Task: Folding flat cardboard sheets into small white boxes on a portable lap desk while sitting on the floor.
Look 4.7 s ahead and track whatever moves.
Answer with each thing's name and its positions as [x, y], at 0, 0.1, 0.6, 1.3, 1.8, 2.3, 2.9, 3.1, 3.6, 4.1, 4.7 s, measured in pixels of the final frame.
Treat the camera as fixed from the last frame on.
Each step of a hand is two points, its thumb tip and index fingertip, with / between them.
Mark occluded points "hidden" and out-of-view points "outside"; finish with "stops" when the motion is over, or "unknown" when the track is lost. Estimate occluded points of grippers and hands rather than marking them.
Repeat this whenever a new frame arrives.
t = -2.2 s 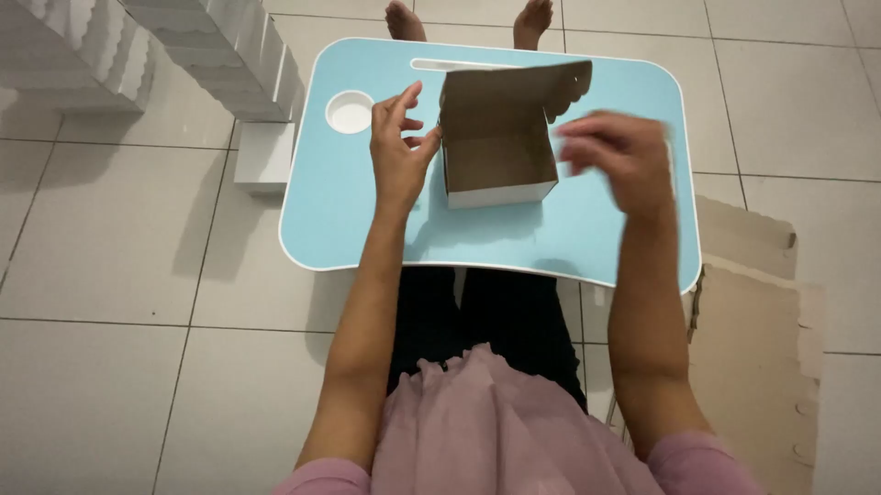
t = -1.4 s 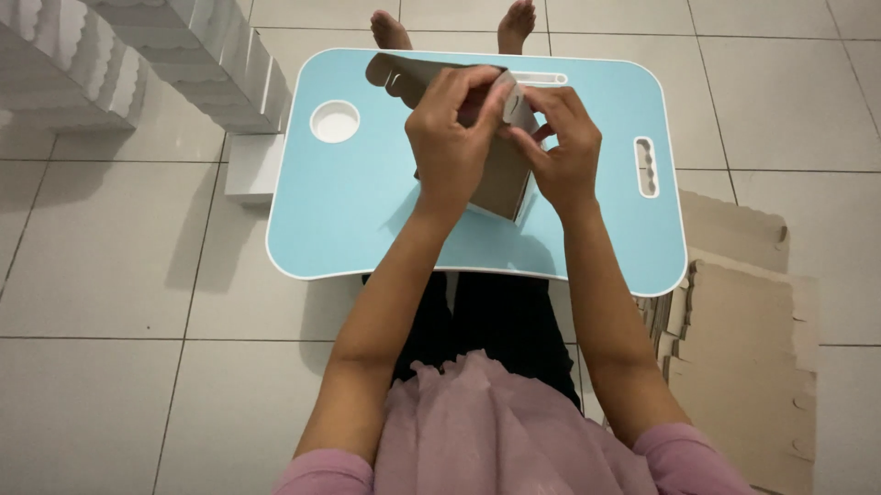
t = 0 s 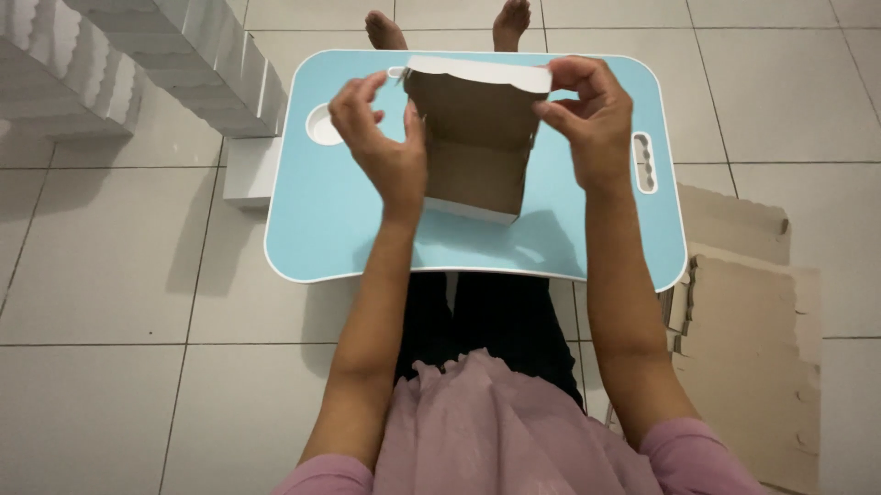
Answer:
small white cardboard box: [474, 142] [480, 137] [512, 147] [516, 155] [519, 152] [517, 150] [508, 147] [508, 149] [484, 148] [483, 169] [484, 176]
left hand: [412, 106]/[384, 77] [440, 114]/[401, 76] [489, 124]/[478, 108] [483, 121]/[482, 118] [494, 122]/[487, 119] [484, 121]/[489, 103] [463, 115]/[457, 104] [448, 105]/[451, 89] [421, 130]/[423, 98] [415, 146]/[436, 125] [416, 147]/[427, 121]
right hand: [535, 114]/[555, 70] [548, 104]/[566, 58] [499, 120]/[507, 99] [517, 105]/[514, 97] [508, 125]/[503, 105] [504, 120]/[510, 109] [487, 136]/[483, 107] [576, 118]/[591, 112] [531, 125]/[536, 134] [549, 141]/[528, 124] [556, 146]/[536, 129]

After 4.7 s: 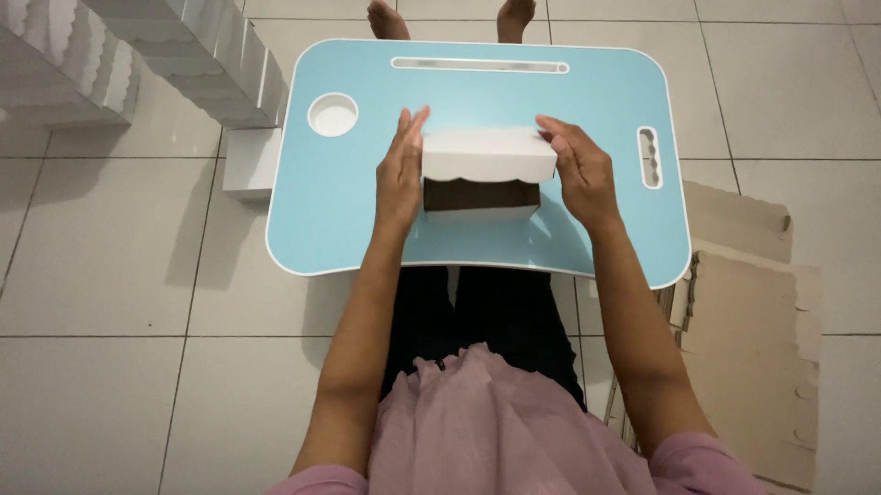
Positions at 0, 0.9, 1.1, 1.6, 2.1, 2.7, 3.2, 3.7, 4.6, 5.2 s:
small white cardboard box: [485, 169] [487, 181] [487, 182] [492, 176] [492, 177] [481, 174] [379, 167] [169, 196] [228, 166] [244, 145]
left hand: [415, 139]/[426, 112] [443, 183]/[434, 142] [446, 180]/[427, 141] [506, 206]/[507, 170] [512, 213]/[513, 171] [459, 161]/[434, 113] [367, 162]/[320, 139] [164, 218]/[118, 227] [218, 194]/[189, 199] [285, 164]/[262, 129]
right hand: [559, 138]/[538, 121] [546, 182]/[540, 156] [574, 183]/[568, 162] [538, 218]/[543, 203] [539, 218]/[546, 212] [507, 169]/[520, 130] [429, 144]/[422, 113] [280, 227]/[256, 211] [276, 237]/[254, 225] [313, 199]/[297, 170]

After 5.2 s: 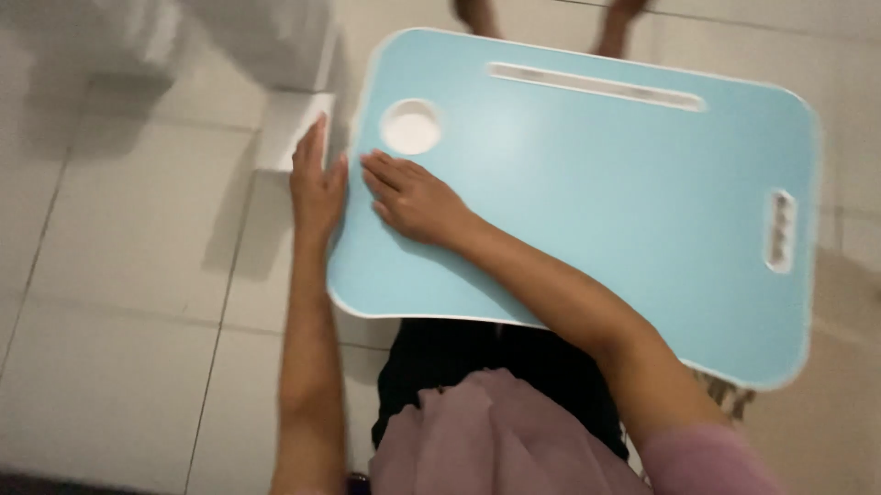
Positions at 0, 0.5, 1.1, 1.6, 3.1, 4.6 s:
flat die-cut cardboard sheet: [833, 378] [833, 378] [795, 436] [815, 443] [828, 456] [792, 441]
left hand: [343, 157]/[323, 117] [551, 198]/[556, 154] [703, 247]/[716, 202] stops
right hand: [373, 202]/[360, 169] [571, 166]/[582, 133] [730, 341]/[764, 335] [712, 380]/[759, 368] [842, 427]/[856, 410] [713, 337]/[738, 322]

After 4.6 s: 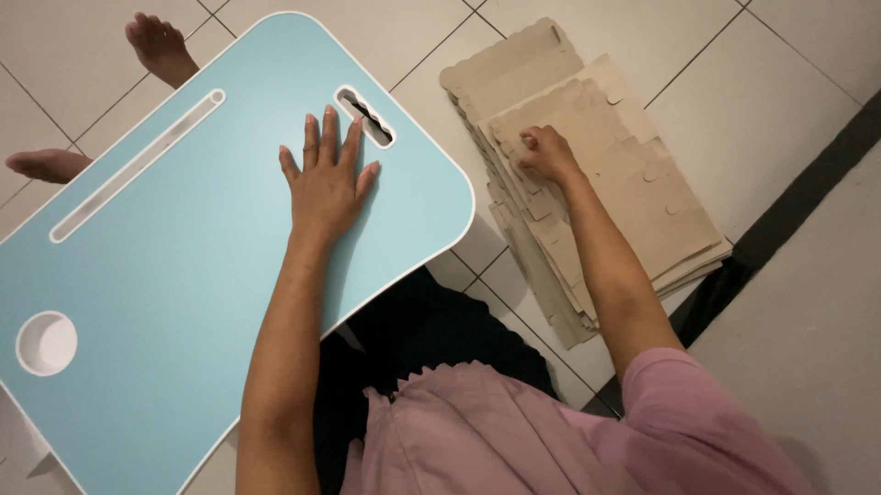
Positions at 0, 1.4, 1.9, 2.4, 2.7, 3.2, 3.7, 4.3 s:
flat die-cut cardboard sheet: [613, 186] [613, 188] [612, 187] [614, 186] [621, 188] [686, 163] [272, 214] [203, 232]
left hand: [376, 161]/[359, 121] [376, 162]/[359, 120] [375, 164]/[356, 122] [518, 213]/[545, 193] [548, 241]/[561, 222] [563, 226]/[585, 195] [180, 273]/[196, 236] [228, 285]/[183, 263]
right hand: [519, 163]/[523, 135] [555, 227]/[550, 205] [561, 215]/[555, 203] [569, 213]/[562, 199] [584, 216]/[574, 197] [667, 105]/[656, 57] [200, 264]/[142, 234] [190, 251]/[179, 205]

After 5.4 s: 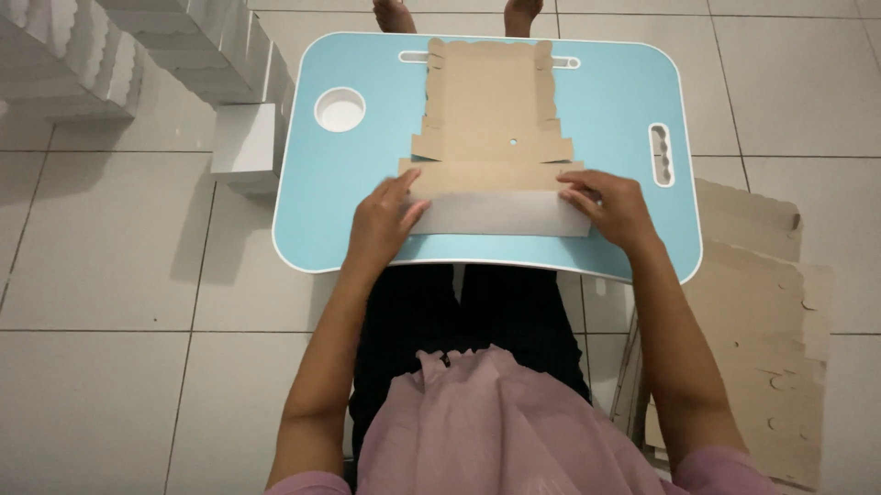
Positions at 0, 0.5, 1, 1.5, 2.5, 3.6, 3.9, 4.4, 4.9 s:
flat die-cut cardboard sheet: [493, 140] [495, 137] [499, 141] [490, 185] [479, 164] stops
left hand: [426, 207]/[418, 171] [490, 264]/[483, 203] [468, 275]/[479, 203] [425, 272]/[438, 244] [494, 200]/[481, 162] [461, 143]/[456, 111] [461, 147]/[450, 112] [504, 144]/[499, 116] [450, 146]/[442, 115]
right hand: [564, 194]/[560, 179] [486, 259]/[499, 207] [496, 257]/[513, 203] [591, 268]/[584, 255] [500, 167]/[489, 149] [452, 132]/[464, 110] [463, 136]/[475, 111] [509, 132]/[518, 108] [459, 141]/[466, 112]

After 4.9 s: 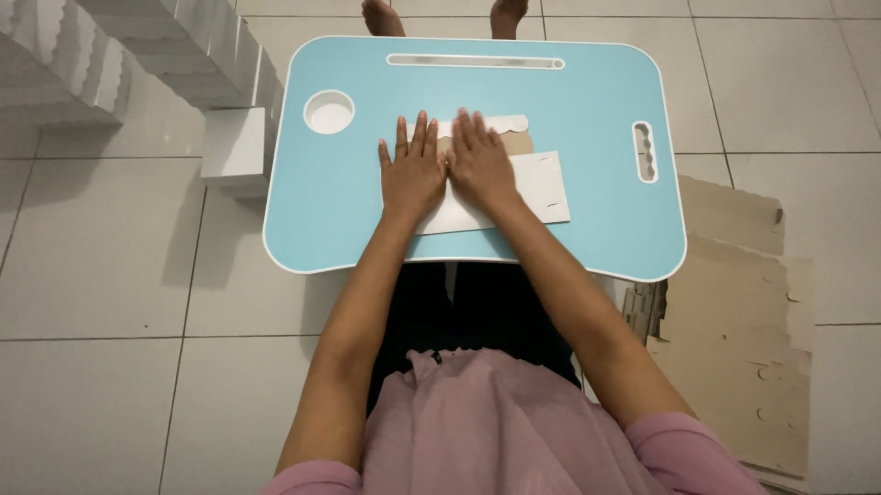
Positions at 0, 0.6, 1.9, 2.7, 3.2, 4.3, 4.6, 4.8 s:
left hand: [441, 155]/[432, 124] [488, 165]/[489, 134] [451, 152]/[447, 120] [450, 152]/[449, 120] [481, 211]/[476, 175] [433, 148]/[425, 117] [390, 150]/[375, 116] [437, 195]/[427, 145]
right hand: [450, 149]/[456, 121] [494, 145]/[504, 118] [465, 252]/[457, 217] [483, 141]/[486, 116] [487, 140]/[493, 114] [505, 150]/[513, 121] [500, 182]/[504, 154] [492, 190]/[499, 153]

